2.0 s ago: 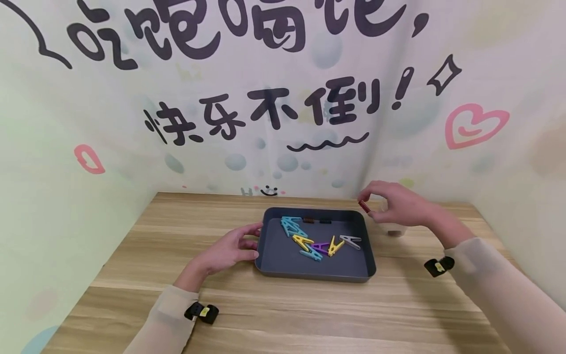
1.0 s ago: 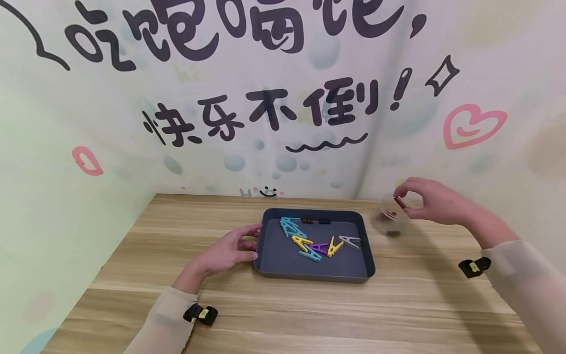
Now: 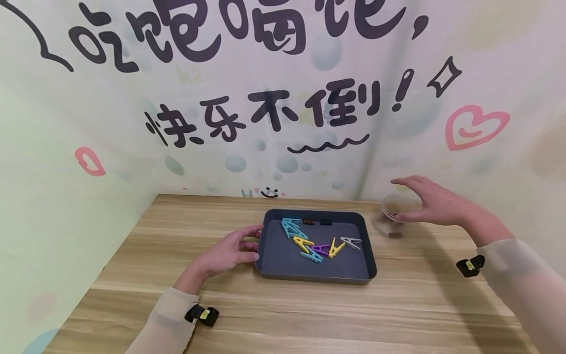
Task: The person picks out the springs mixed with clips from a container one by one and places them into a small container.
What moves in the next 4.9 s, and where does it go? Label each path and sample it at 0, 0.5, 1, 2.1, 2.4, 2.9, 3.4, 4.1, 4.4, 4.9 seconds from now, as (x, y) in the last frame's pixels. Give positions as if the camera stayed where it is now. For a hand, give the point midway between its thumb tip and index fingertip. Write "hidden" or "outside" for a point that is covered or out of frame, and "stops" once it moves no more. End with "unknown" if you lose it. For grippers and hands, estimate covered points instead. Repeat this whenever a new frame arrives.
dark green spring: (325, 222) (325, 222) (325, 222) (325, 222) (325, 222) (328, 226) (340, 216) (347, 213) (355, 210) (370, 206)
right hand: (392, 200) (375, 204) (357, 208) (331, 225) (329, 225) (331, 230) (333, 221) (346, 214) (356, 211) (371, 209)

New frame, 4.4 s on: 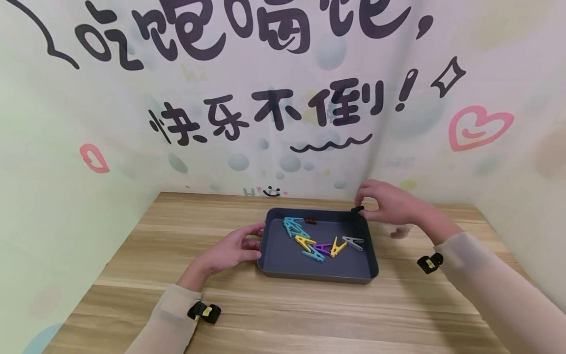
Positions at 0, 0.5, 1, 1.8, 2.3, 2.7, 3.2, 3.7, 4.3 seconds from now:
dark green spring: (357, 209) (373, 206) (390, 205) (406, 206) (401, 228) hidden hidden hidden hidden
right hand: (358, 211) (374, 209) (392, 208) (406, 210) (394, 201) (378, 198) (357, 202) (341, 205) (322, 211)

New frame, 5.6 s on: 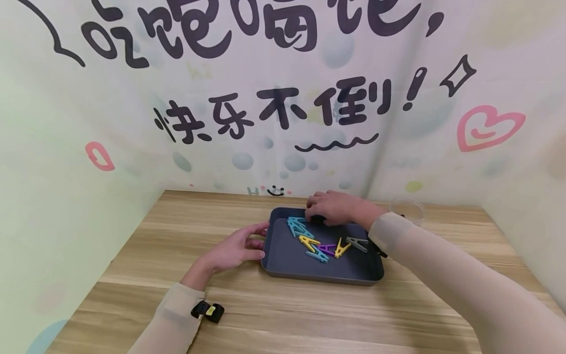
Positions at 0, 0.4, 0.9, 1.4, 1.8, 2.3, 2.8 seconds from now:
brown spring: (314, 221) (314, 221) (321, 215) (328, 210) (338, 206) (357, 203) (377, 200)
right hand: (314, 222) (315, 223) (320, 218) (327, 211) (336, 208) (355, 204) (374, 201)

